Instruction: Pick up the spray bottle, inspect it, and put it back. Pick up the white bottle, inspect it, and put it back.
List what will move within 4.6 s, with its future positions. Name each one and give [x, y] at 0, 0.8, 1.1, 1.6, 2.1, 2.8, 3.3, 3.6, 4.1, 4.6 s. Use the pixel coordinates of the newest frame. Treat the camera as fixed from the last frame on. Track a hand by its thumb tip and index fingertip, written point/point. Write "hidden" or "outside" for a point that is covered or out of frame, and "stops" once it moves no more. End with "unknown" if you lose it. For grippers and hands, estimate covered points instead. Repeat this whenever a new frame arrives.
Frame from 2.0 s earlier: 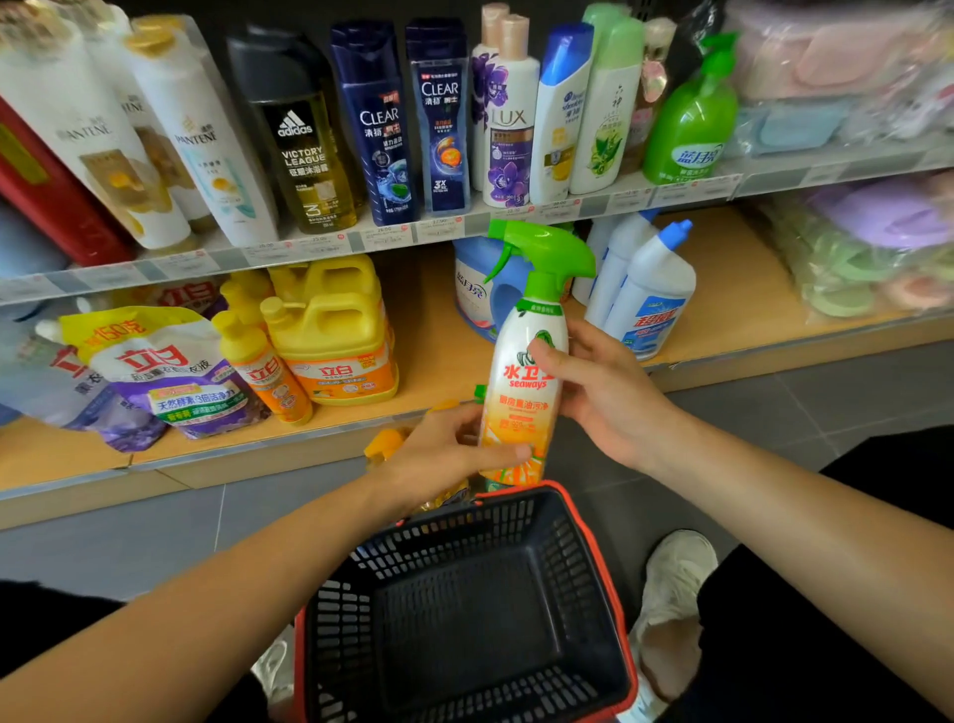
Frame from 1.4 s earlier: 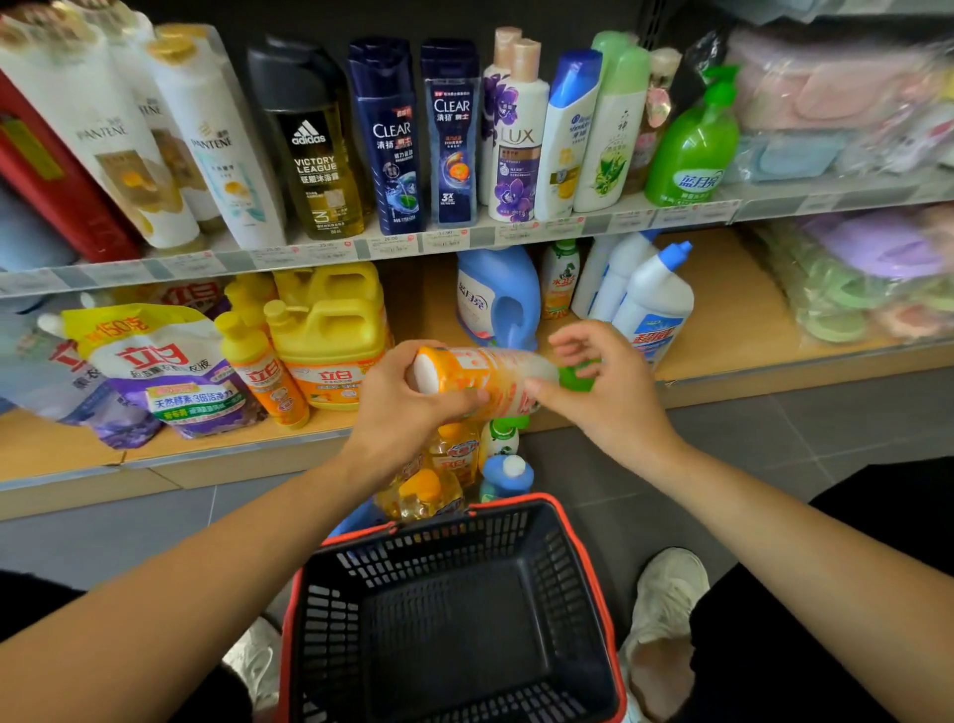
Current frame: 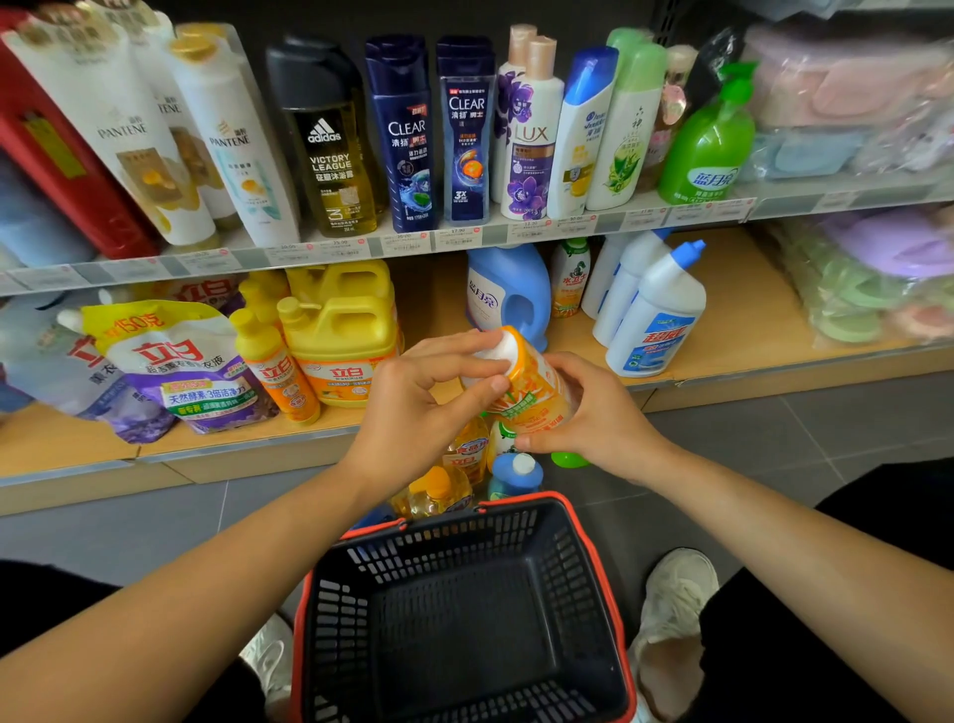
white and orange spray bottle with green trigger: [534, 400] [529, 405] [534, 405] [548, 382] [569, 389] [565, 438] [557, 453] stops
white toilet cleaner bottle with blue cap: [657, 318] [657, 318] [657, 318] [657, 318] [657, 318] [657, 318] [664, 317] [656, 310] [534, 332] [463, 409]
left hand: [499, 382]/[502, 365] [457, 356]/[483, 330] [483, 378]/[486, 334] [522, 494]/[517, 468] [511, 432]/[510, 421] [576, 425]/[572, 399] [569, 445]/[572, 411] [566, 413]/[564, 380] [532, 380]/[504, 322] [462, 441]/[456, 390]
right hand: [515, 442]/[528, 369] [512, 434]/[523, 351] [513, 429]/[522, 362] [543, 384]/[560, 323] [604, 364]/[618, 348] [669, 314]/[699, 286] [663, 268]/[672, 262] [653, 259]/[662, 255] [589, 220]/[579, 231] [528, 340]/[516, 291]

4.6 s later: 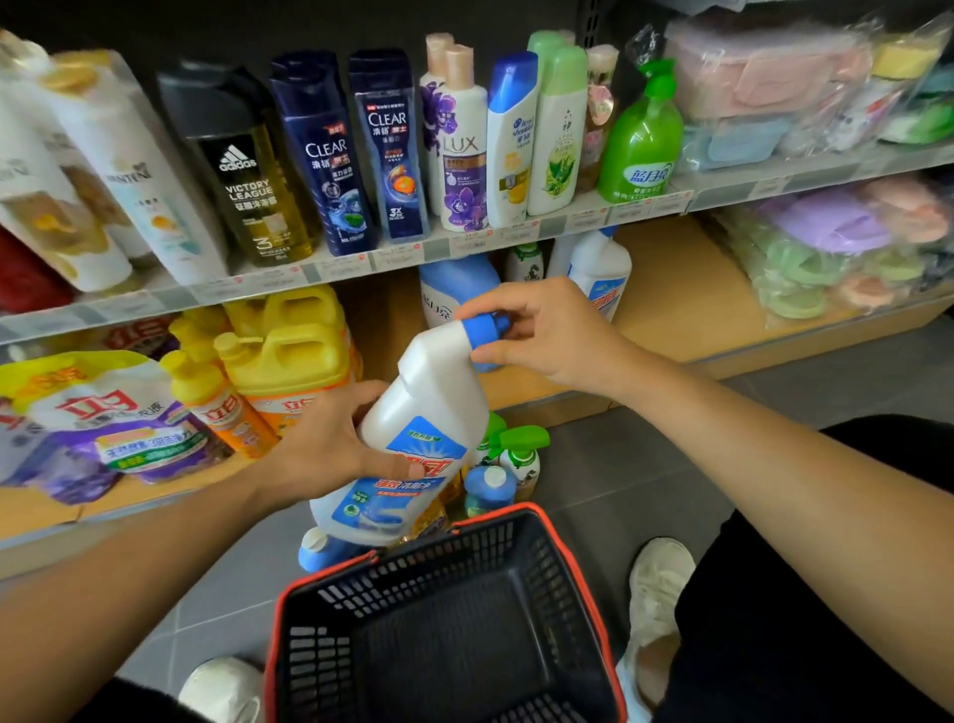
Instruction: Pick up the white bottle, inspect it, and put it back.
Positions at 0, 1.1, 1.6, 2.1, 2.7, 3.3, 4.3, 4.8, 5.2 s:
white toilet cleaner bottle with blue cap: [413, 440] [407, 439] [412, 423] [406, 390] [420, 423] [429, 435] [377, 464] [399, 461] [411, 456]
left hand: [418, 471]/[410, 417] [426, 469]/[417, 421] [429, 445]/[424, 404] [407, 399]/[412, 370] [391, 415]/[410, 402] [427, 488]/[402, 385] [409, 481]/[399, 394] [416, 476]/[407, 392] [448, 461]/[422, 386]
right hand: [475, 359]/[457, 310] [474, 345]/[463, 301] [493, 300]/[491, 267] [432, 471]/[425, 402] [436, 460]/[459, 370] [465, 383]/[454, 368] [431, 451]/[394, 416] [444, 419]/[449, 391] [390, 431]/[410, 387]

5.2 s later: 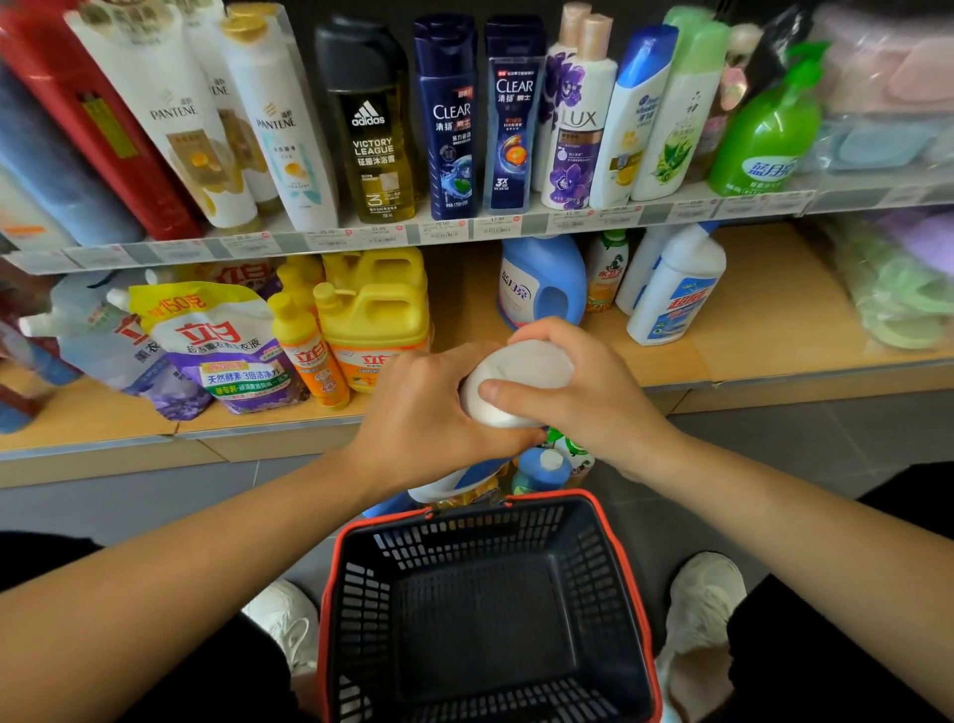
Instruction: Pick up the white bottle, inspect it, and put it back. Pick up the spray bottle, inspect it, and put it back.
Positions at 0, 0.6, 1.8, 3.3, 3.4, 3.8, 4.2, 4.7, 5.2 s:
white toilet cleaner bottle with blue cap: [499, 414] [488, 404] [530, 362] [635, 446] stops
white and orange spray bottle with green trigger: [604, 270] [604, 270] [604, 270] [604, 270] [604, 270] [604, 270] [597, 264] [594, 261] [587, 290]
blue laundry detergent jug: [541, 280] [541, 280] [541, 280] [541, 280] [541, 280] [529, 288] [521, 293] stops
left hand: [538, 424]/[519, 350] [502, 384]/[488, 328] [446, 361]/[455, 342] [539, 402]/[535, 381] [538, 394]/[533, 381] stops
right hand: [490, 385]/[506, 349] [559, 324]/[532, 314] [603, 375]/[630, 336] [609, 359]/[615, 343] [593, 330]/[602, 313] [537, 331]/[538, 323] [573, 297]/[607, 269] [576, 274]/[611, 255] [572, 318]/[608, 286]

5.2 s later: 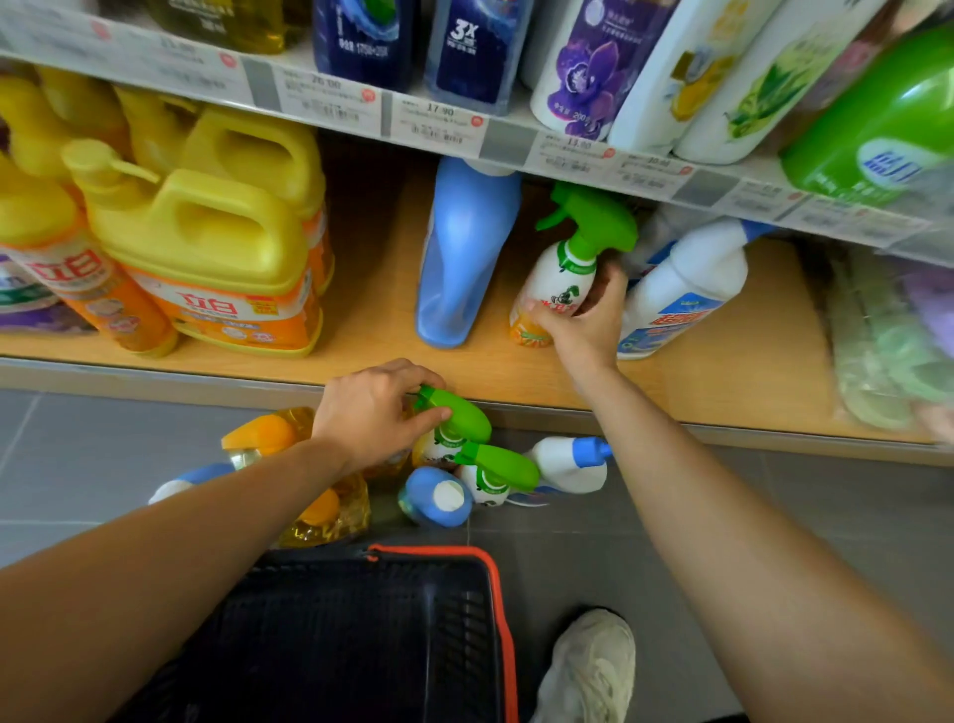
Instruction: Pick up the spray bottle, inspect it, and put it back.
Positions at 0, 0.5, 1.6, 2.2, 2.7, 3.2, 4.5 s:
white and orange spray bottle with green trigger: [560, 277] [543, 315] [505, 480] [537, 421] [558, 452] [535, 448] [395, 413]
left hand: [452, 405]/[444, 382] [450, 398]/[439, 337] [269, 143]/[265, 39] [313, 149]/[323, 129] [336, 132]/[309, 45] [350, 184]/[340, 128] [341, 192]/[368, 192]
right hand: [529, 304]/[587, 272] [516, 361]/[546, 304] [470, 429]/[467, 327] [497, 389]/[512, 286] [519, 396]/[503, 305] [483, 426]/[504, 332] [352, 518]/[407, 364]

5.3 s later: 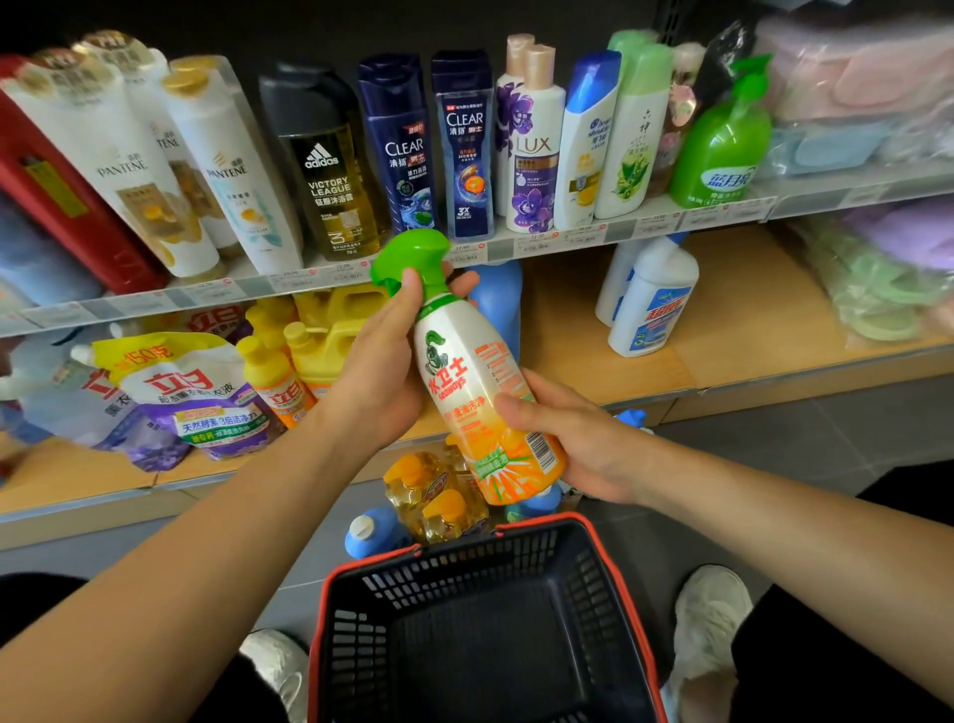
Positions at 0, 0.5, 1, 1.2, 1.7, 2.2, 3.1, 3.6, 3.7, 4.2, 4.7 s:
white and orange spray bottle with green trigger: [475, 380] [476, 379] [458, 371] [467, 362] [472, 352] [493, 337] [525, 383] [514, 399] [515, 398] [540, 413] [565, 376]
left hand: [418, 272]/[457, 270] [430, 274]/[458, 282] [402, 280]/[424, 297] [424, 307]/[459, 310] [446, 315]/[446, 323] [452, 324]/[464, 334] [513, 364]/[499, 353] [523, 367]/[495, 372] [530, 381]/[495, 372] [489, 374]/[513, 356] [483, 441]/[489, 426]
right hand: [482, 413]/[470, 385] [491, 410]/[471, 383] [484, 466]/[494, 362] [509, 408]/[502, 359] [509, 418]/[519, 329] [522, 395]/[551, 305] [505, 423]/[516, 330] [498, 445]/[503, 349] [497, 446]/[504, 349] [521, 405]/[534, 345] [601, 321]/[604, 313]

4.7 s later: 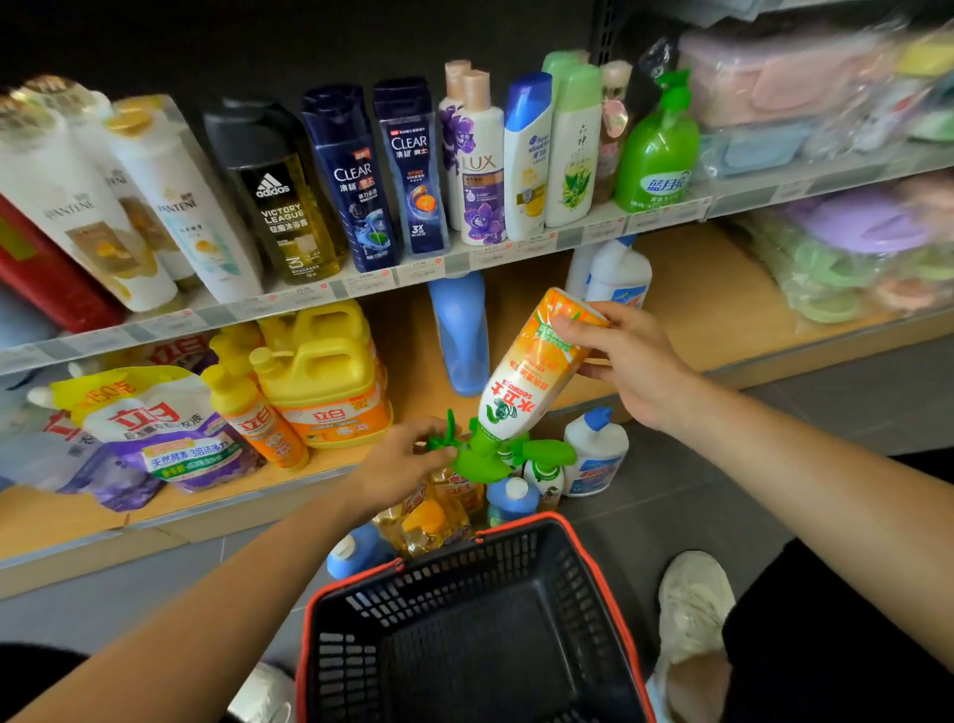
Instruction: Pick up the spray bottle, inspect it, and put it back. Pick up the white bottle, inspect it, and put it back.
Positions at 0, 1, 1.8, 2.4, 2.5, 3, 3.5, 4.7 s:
white and orange spray bottle with green trigger: [528, 380] [603, 460] [601, 500] [586, 507] [589, 497] stops
white toilet cleaner bottle with blue cap: [619, 279] [619, 279] [619, 279] [619, 279] [619, 279] [603, 298] [545, 317] [525, 367]
left hand: [454, 449]/[459, 435] [569, 448]/[568, 434] [551, 440]/[554, 440] [522, 445]/[505, 410] [533, 443]/[514, 415] [535, 444]/[518, 422] [534, 444]/[521, 420] [463, 393]/[448, 388]
right hand: [554, 325]/[557, 317] [634, 430]/[629, 441] [612, 487]/[620, 477] [606, 499]/[588, 484] [591, 473]/[585, 453] [602, 304]/[622, 262] [579, 328]/[607, 281] [565, 387]/[550, 353]

